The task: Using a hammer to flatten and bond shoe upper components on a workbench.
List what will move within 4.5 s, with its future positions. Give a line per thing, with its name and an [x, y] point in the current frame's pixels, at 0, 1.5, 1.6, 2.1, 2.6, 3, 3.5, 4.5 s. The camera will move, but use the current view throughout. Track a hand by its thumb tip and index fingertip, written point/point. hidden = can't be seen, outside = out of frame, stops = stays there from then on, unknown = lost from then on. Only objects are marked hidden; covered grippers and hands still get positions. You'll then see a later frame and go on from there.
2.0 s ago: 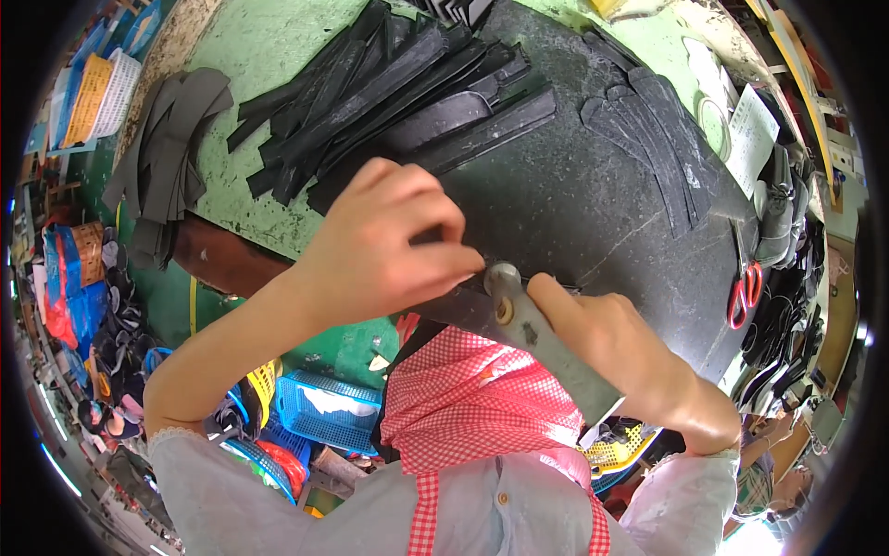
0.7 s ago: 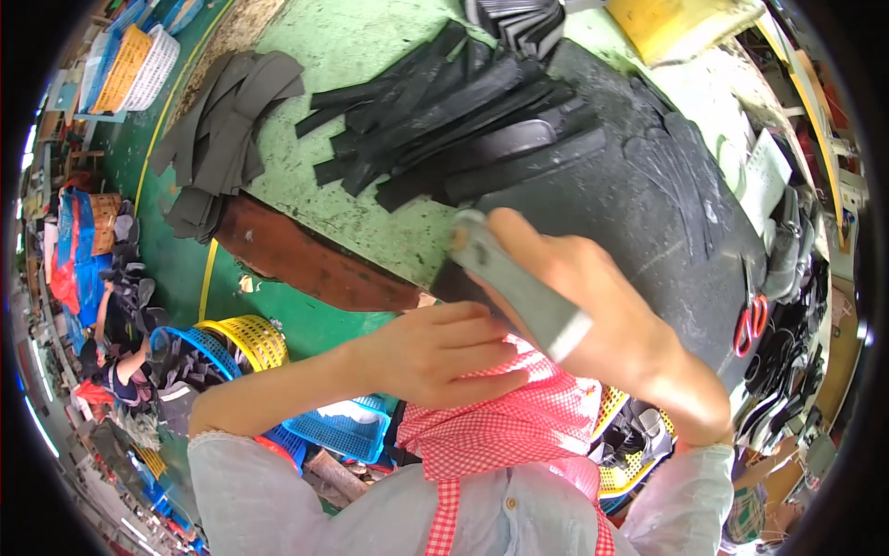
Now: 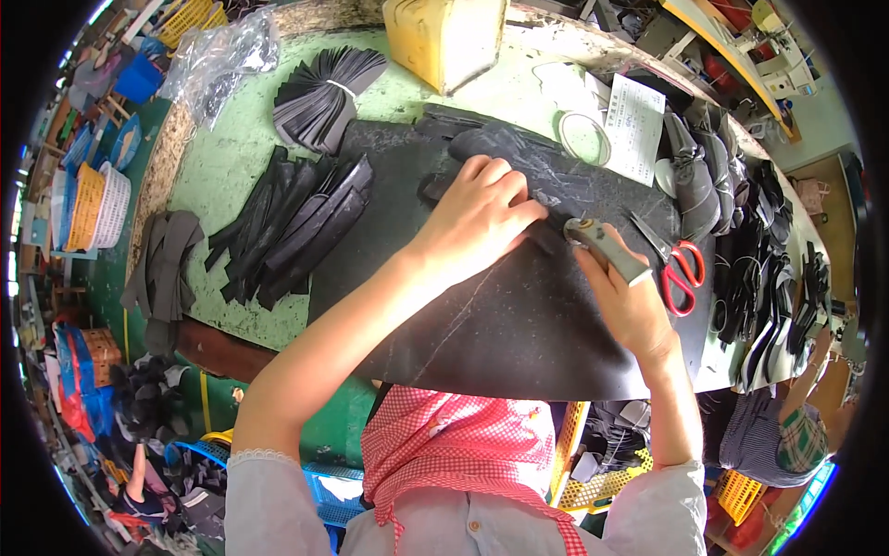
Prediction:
metal hammer: [608, 249] [549, 410] [574, 405] [565, 374] [532, 367] [484, 378] [473, 363] [426, 348]
black leather strip: [535, 225] [464, 342] [467, 343] [458, 345] [430, 336] [405, 332] [377, 327] [353, 333]
left hand: [514, 235]/[529, 217] [466, 359]/[488, 350] [462, 360]/[485, 352] [452, 354]/[467, 343] [421, 344]/[436, 333] [400, 343]/[415, 328] [381, 337]/[390, 323] [355, 336]/[353, 319]
right hand: [579, 252]/[582, 241] [531, 421]/[541, 393] [541, 410]/[554, 387] [542, 382]/[545, 361] [509, 374]/[514, 349] [478, 365]/[482, 347] [452, 357]/[454, 336] [409, 355]/[406, 325]

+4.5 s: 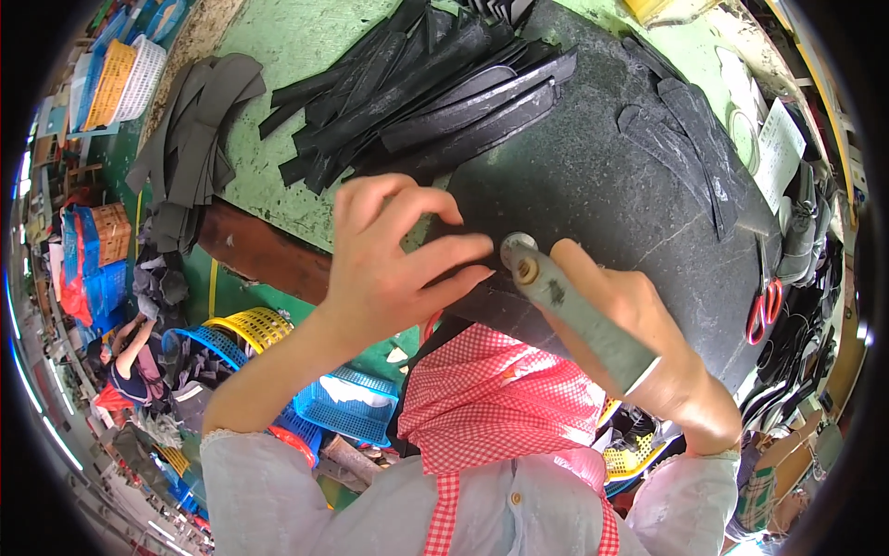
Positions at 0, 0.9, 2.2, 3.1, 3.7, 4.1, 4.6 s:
metal hammer: [576, 314] [570, 299] [682, 364] [687, 336] [666, 338] [629, 339] [587, 338]
black leather strip: [493, 275] [502, 295] [568, 278] [568, 280] [553, 280] [539, 277] [504, 271]
left hand: [465, 265]/[478, 247] [463, 282]/[466, 272] [580, 303]/[604, 280] [571, 295]/[597, 290] [543, 281]/[568, 275] [513, 271]/[542, 262] [484, 260]/[504, 250]
right hand: [548, 315]/[557, 278] [545, 310]/[550, 271] [649, 366]/[663, 356] [663, 332]/[676, 321] [634, 343]/[653, 309] [614, 332]/[626, 305] [588, 320]/[597, 288]

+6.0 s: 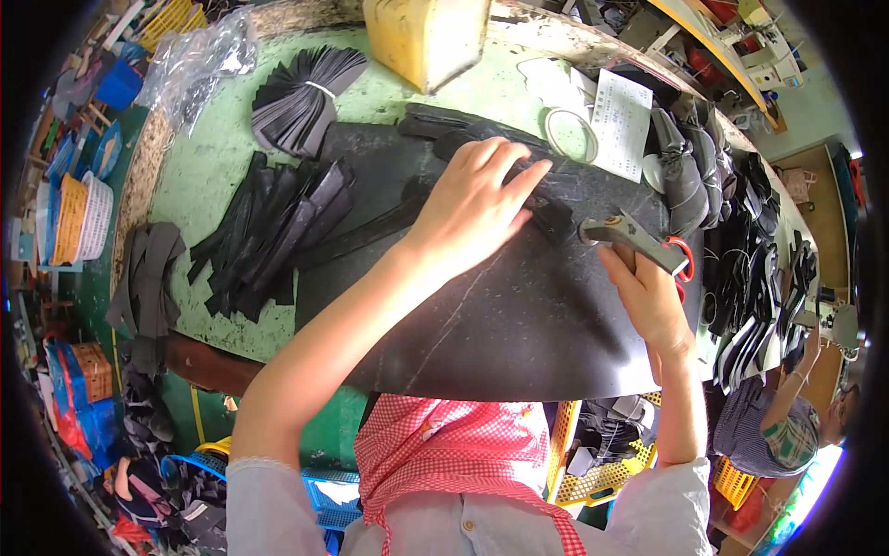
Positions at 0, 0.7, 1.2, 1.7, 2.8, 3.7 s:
metal hammer: [635, 243] [552, 407] [550, 417] [581, 384] [525, 362] [466, 358]
black leather strip: [535, 202] [453, 346] [465, 338] [467, 348] [422, 338] [381, 337]
left hand: [514, 215]/[536, 191] [445, 376]/[462, 340] [475, 357]/[495, 345] [474, 354]/[497, 348] [411, 344]/[428, 331] [372, 339]/[376, 328]
right hand: [600, 255]/[599, 239] [539, 397]/[545, 383] [535, 407]/[541, 393] [550, 383]/[558, 368] [500, 365]/[503, 341] [445, 353]/[440, 331]

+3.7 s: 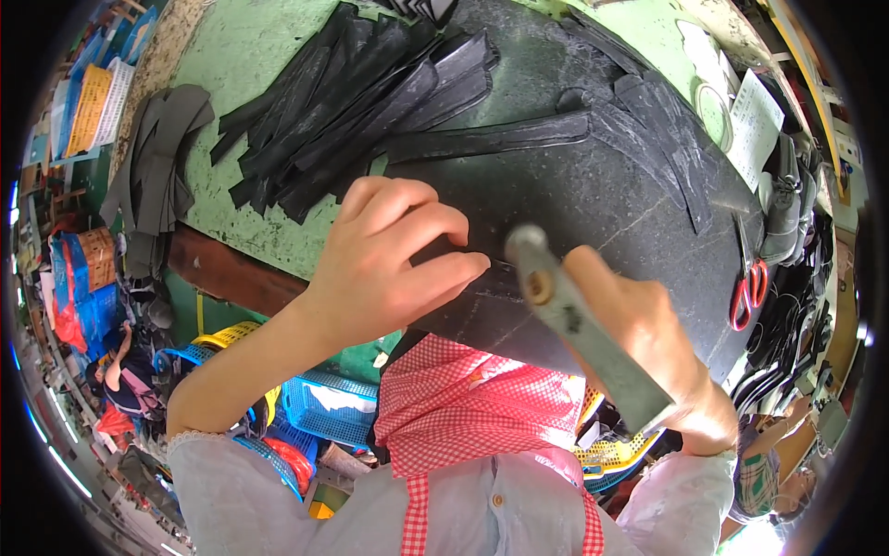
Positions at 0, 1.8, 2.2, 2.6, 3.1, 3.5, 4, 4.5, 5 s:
metal hammer: [586, 331] [521, 315] [526, 299] [532, 296] [510, 293] [686, 289] [626, 386] [646, 385] [629, 377]
black leather strip: [479, 275] [469, 285] [471, 296] [477, 303] [532, 316] [514, 281] [528, 296] [544, 298] [536, 293]
left hand: [455, 269]/[472, 260] [432, 281]/[437, 267] [432, 286]/[427, 284] [431, 287]/[428, 276] [529, 371]/[524, 311] [509, 320]/[536, 316] [539, 324]/[586, 304] [544, 317]/[576, 316] [529, 309]/[559, 303]
right hand: [559, 317]/[563, 289] [511, 295]/[522, 269] [510, 302]/[513, 254] [503, 303]/[513, 264] [489, 294]/[497, 269] [639, 301]/[639, 281] [600, 392]/[617, 366] [616, 371]/[642, 361] [611, 373]/[630, 341]

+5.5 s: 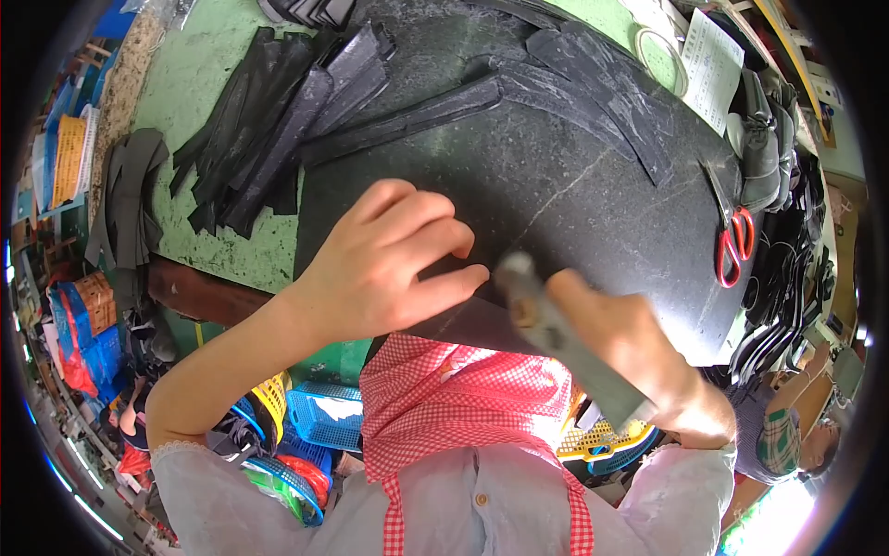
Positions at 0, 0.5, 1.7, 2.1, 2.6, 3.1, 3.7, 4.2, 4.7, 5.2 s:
metal hammer: [572, 345] [549, 321] [465, 275] [492, 212] [722, 225] [629, 360] [630, 376] [599, 353] [570, 332] [545, 311]
black leather strip: [451, 270] [429, 266] [420, 280] [415, 240] [341, 81] stops
black leather strip: [606, 86] [606, 86] [606, 86] [606, 86] [620, 135] [499, 291] [484, 289] [476, 278] [450, 257] [426, 247]
left hand: [443, 283]/[473, 272] [408, 267]/[425, 249] [406, 339]/[428, 307] [405, 271]/[431, 249] [606, 152]/[637, 122] [488, 291]/[524, 270] [503, 294]/[523, 294] [480, 288]/[508, 282] [450, 268]/[471, 255] [421, 258]/[445, 244]
right hand: [549, 330]/[556, 303] [513, 308]/[522, 284] [436, 284]/[439, 255] [451, 235]/[439, 199] [690, 229]/[690, 209] [610, 358]/[619, 333] [592, 371]/[603, 344] [578, 349]/[587, 324] [552, 328]/[556, 298] [526, 310]/[530, 280]

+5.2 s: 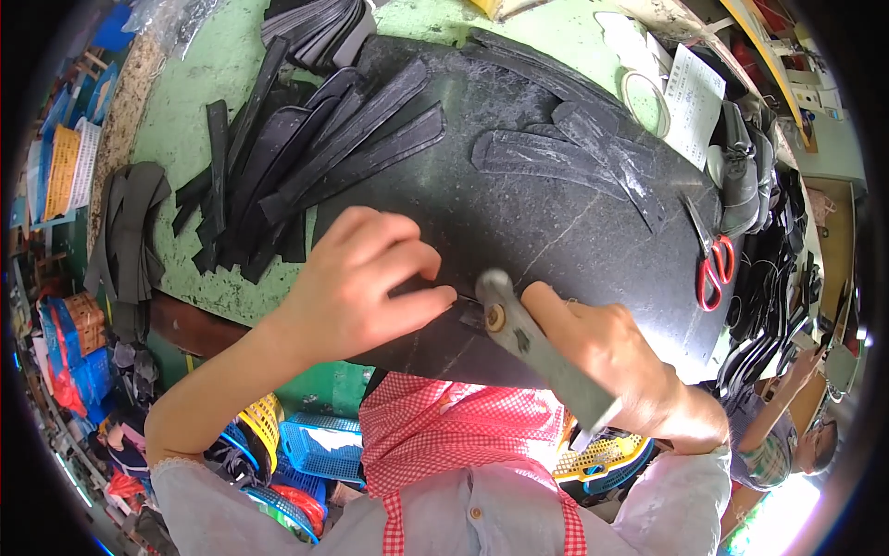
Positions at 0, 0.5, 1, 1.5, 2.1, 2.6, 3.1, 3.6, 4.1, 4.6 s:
metal hammer: [542, 352] [511, 342] [491, 332] [484, 326] [473, 320] [476, 304] [449, 331] [450, 329] [582, 280] [608, 409]
black leather strip: [431, 295] [407, 296] [388, 300] [387, 307] [387, 314] [399, 302] [400, 321] [424, 340] [481, 288] [486, 305]
left hand: [425, 303]/[448, 292] [394, 296]/[407, 285] [380, 293]/[386, 281] [376, 301]/[375, 286] [374, 308]/[374, 302] [374, 313]/[368, 300] [377, 313]/[374, 301] [421, 362]/[421, 334] [501, 341]/[502, 321] [465, 361]/[505, 354]
right hand: [524, 352]/[528, 325] [491, 342]/[497, 315] [471, 331]/[470, 302] [463, 324]/[453, 291] [447, 318]/[443, 286] [427, 306]/[438, 286] [446, 323]/[439, 298] [441, 330]/[433, 300] [531, 306]/[527, 279] [581, 406]/[592, 384]

